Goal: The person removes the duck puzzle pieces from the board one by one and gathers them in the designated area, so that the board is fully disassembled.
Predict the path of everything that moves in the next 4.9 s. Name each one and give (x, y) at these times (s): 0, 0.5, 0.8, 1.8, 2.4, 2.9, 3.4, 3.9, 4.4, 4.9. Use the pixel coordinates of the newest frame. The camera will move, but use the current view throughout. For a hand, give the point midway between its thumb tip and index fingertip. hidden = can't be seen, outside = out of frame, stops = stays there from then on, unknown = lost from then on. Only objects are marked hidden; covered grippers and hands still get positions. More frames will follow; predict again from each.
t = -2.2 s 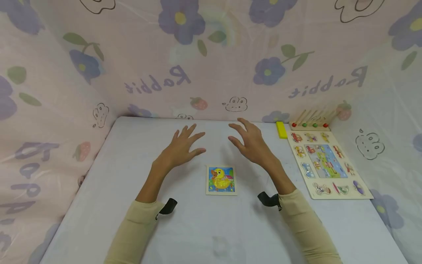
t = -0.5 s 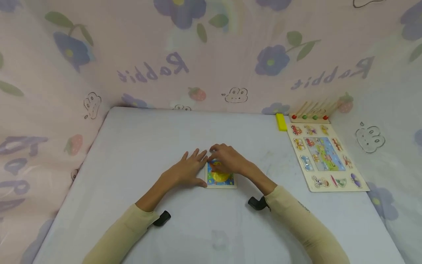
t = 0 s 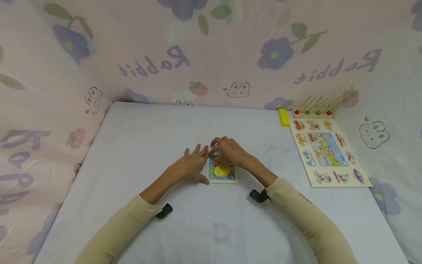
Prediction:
blue puzzle piece with orange beak: (214, 160) (213, 160) (214, 159) (230, 145) (247, 148) (247, 148) (247, 148) (246, 147) hidden hidden
right hand: (212, 162) (212, 162) (212, 161) (229, 147) (246, 148) (247, 147) (247, 150) (245, 147) (229, 153) (222, 161)

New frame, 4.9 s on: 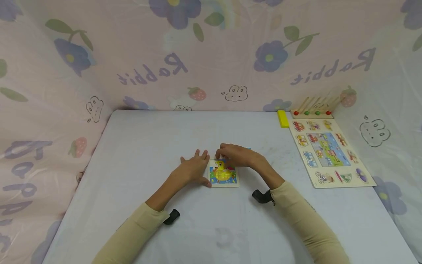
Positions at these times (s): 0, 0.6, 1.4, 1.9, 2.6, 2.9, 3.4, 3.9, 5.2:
puzzle piece with yellow duck head: (222, 164) (221, 164) (221, 163) (221, 160) (254, 140) (257, 149) (256, 150) (256, 150) hidden
right hand: (222, 165) (221, 167) (222, 165) (221, 161) (257, 140) (261, 147) (260, 149) (260, 148) (233, 161)

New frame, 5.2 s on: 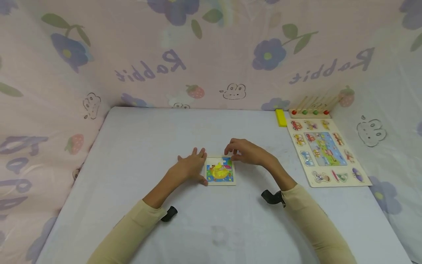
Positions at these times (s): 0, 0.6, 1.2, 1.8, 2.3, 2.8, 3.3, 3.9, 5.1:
blue sky corner puzzle piece: (228, 161) (228, 160) (226, 159) (230, 151) (245, 144) (266, 145) (265, 150) stops
right hand: (230, 159) (228, 164) (229, 165) (232, 153) (248, 143) (268, 142) (269, 146) (268, 150) (260, 146)

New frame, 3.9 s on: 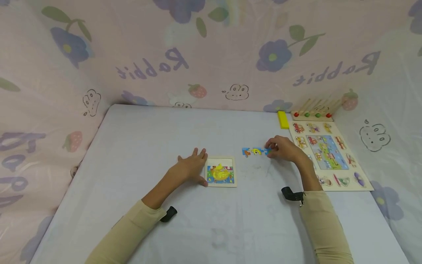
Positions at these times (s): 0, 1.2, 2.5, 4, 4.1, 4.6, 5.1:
blue and yellow duck chest puzzle piece: (212, 171) (212, 171) (212, 170) (223, 160) (230, 156) (247, 163) (248, 163)
right hand: (270, 152) (262, 148) (215, 175) (226, 159) (234, 156) (251, 162) (252, 165)

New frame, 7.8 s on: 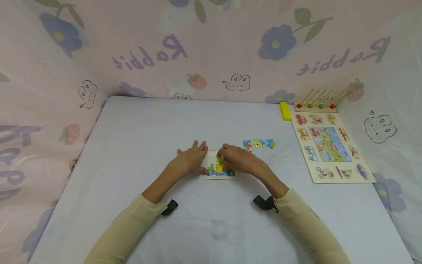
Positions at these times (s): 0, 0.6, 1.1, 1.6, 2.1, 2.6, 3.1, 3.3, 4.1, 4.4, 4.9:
yellow duck body puzzle piece: (220, 162) (221, 162) (223, 160) (248, 151) (262, 154) (261, 153) (260, 153) (260, 153) hidden hidden (261, 154)
right hand: (222, 165) (222, 163) (226, 163) (248, 148) (264, 150) (263, 154) (264, 155) (264, 156) (251, 153) (234, 162) (230, 167)

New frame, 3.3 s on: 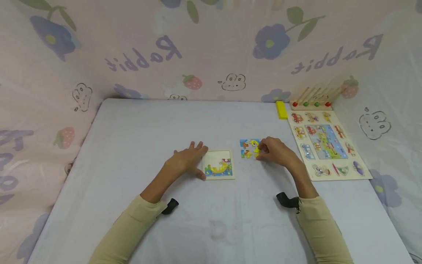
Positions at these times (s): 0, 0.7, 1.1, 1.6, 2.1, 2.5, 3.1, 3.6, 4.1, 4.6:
pink and yellow duck tail puzzle piece: (226, 162) (226, 162) (226, 162) (227, 163) (226, 162) (233, 155) (269, 147) (269, 151) (268, 152) hidden
right hand: (260, 155) (247, 153) (231, 162) (227, 167) (226, 165) (233, 158) (272, 144) (271, 153) (271, 153) (253, 153)

